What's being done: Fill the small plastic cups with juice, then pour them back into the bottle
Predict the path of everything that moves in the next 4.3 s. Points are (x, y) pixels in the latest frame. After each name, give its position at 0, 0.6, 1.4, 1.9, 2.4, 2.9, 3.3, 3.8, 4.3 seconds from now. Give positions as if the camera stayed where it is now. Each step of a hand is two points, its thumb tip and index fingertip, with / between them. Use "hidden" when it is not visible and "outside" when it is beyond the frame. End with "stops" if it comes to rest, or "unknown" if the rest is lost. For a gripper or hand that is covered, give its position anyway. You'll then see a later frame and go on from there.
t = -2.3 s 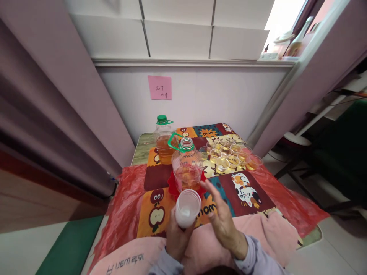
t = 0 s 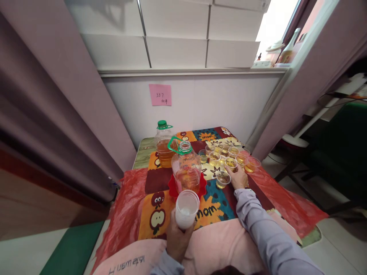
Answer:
small clear plastic cup: (222, 180) (222, 180) (222, 180) (222, 180) (222, 180) (222, 180) (222, 180) (225, 180) (226, 160)
small clear plastic cup: (232, 164) (236, 172) (231, 169) (233, 172) (177, 206) hidden hidden hidden hidden
right hand: (225, 165)/(232, 166) (234, 177)/(235, 166) (236, 174)/(228, 165) (227, 177)/(239, 158) (192, 221)/(192, 186) (194, 238)/(188, 192) (221, 201)/(225, 171) (218, 185)/(227, 174) (220, 162)/(224, 151)

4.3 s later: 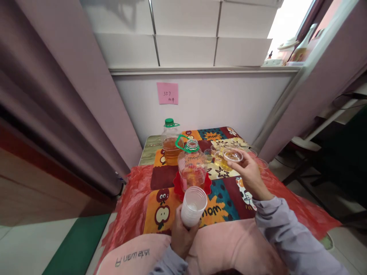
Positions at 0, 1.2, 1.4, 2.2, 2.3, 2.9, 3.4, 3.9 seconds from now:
small clear plastic cup: (232, 160) (204, 137) (205, 137) (206, 137) (206, 137) (202, 134) (196, 134) (207, 176)
right hand: (226, 162)/(230, 151) (201, 145)/(200, 128) (202, 145)/(200, 129) (203, 144)/(197, 128) (202, 144)/(195, 127) (202, 141)/(190, 126) (197, 140)/(181, 130) (203, 186)/(205, 160)

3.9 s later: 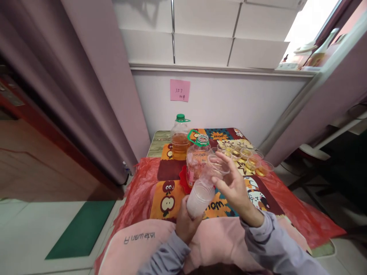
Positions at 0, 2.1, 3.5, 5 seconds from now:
stack of translucent plastic cups: (200, 199) (165, 152) stops
small clear plastic cup: (263, 168) (263, 168) (273, 163) (262, 156)
left hand: (202, 212)/(193, 197) (167, 165)/(152, 160) (209, 199)/(209, 202) (210, 200)/(209, 205)
right hand: (212, 176)/(215, 152) (217, 202)/(218, 193) (265, 163)/(273, 157) (264, 160)/(255, 151)

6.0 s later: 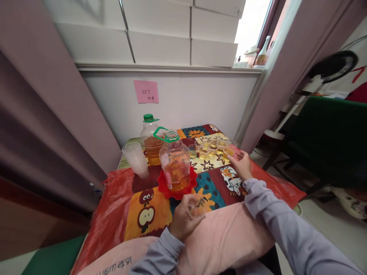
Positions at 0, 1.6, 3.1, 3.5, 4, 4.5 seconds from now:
small clear plastic cup: (231, 151) (194, 128) (185, 126) stops
left hand: (202, 213)/(197, 200) (206, 222)/(200, 205) (208, 225)/(202, 203) stops
right hand: (227, 155)/(237, 151) (186, 131)/(191, 120) (178, 135)/(178, 120) (178, 135)/(177, 120) (178, 134)/(176, 119) (179, 133)/(175, 117)

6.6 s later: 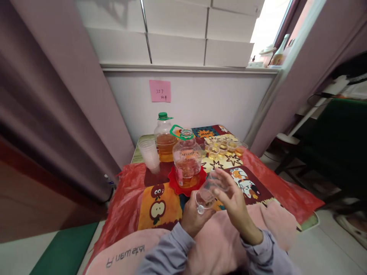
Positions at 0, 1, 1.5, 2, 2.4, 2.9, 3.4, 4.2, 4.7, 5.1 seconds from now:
small clear plastic cup: hidden (207, 205) (207, 205) (207, 205) (208, 205) (207, 206) (203, 201) stops
small clear plastic cup: (213, 151) (214, 153) (215, 154) (216, 156) (216, 156) (217, 158) (225, 158) (222, 161) (221, 160) (218, 175)
small clear plastic cup: hidden (203, 149) (203, 150) (214, 170) stops
right hand: (213, 188)/(215, 170) (217, 160)/(217, 158) (205, 152)/(205, 154) (218, 171)/(219, 176) (222, 165)/(223, 159) (212, 159)/(216, 154) (223, 161)/(225, 152) (228, 162)/(219, 154) (225, 161)/(219, 154) (215, 180)/(221, 159)

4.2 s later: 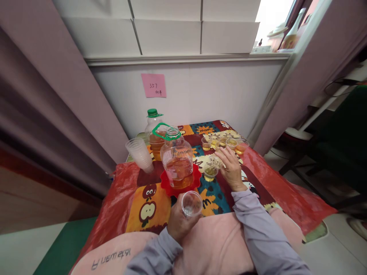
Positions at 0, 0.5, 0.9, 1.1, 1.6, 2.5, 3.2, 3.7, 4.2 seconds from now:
small clear plastic cup: (217, 161) (215, 161) (207, 180) (194, 197) hidden hidden hidden hidden hidden
small clear plastic cup: (210, 173) (210, 173) (210, 173) (210, 173) (210, 173) (210, 173) (188, 124) stops
left hand: (200, 211)/(194, 198) (201, 212)/(194, 197) (203, 213)/(195, 197) (202, 213)/(194, 199) (200, 213)/(192, 198) (199, 217)/(192, 203) (201, 222)/(193, 204) (202, 222)/(192, 205) unknown
right hand: (224, 162)/(214, 153) (220, 161)/(213, 154) (202, 187)/(211, 162) (193, 208)/(196, 185) (196, 211)/(195, 191) (205, 174)/(212, 167) (182, 130)/(188, 116) (180, 131)/(181, 116) (182, 132)/(181, 113)

